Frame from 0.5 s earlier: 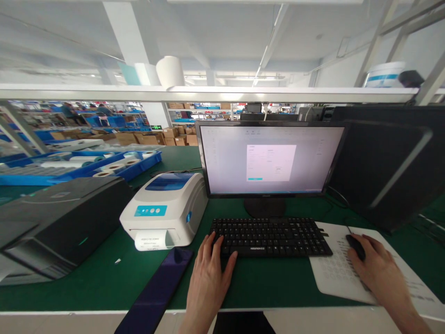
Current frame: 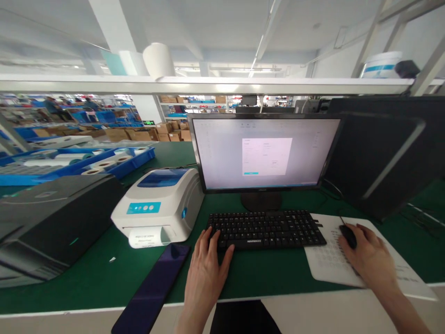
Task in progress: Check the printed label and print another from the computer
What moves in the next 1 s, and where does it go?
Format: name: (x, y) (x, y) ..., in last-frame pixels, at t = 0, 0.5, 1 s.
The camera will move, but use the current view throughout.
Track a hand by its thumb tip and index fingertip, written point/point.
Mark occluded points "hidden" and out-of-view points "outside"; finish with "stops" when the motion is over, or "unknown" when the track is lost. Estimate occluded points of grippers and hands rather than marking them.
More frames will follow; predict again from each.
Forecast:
black computer mouse: (349, 237) (357, 242) (357, 242)
right hand: (340, 236)/(346, 223) (315, 244)/(309, 232) (323, 245)/(322, 237)

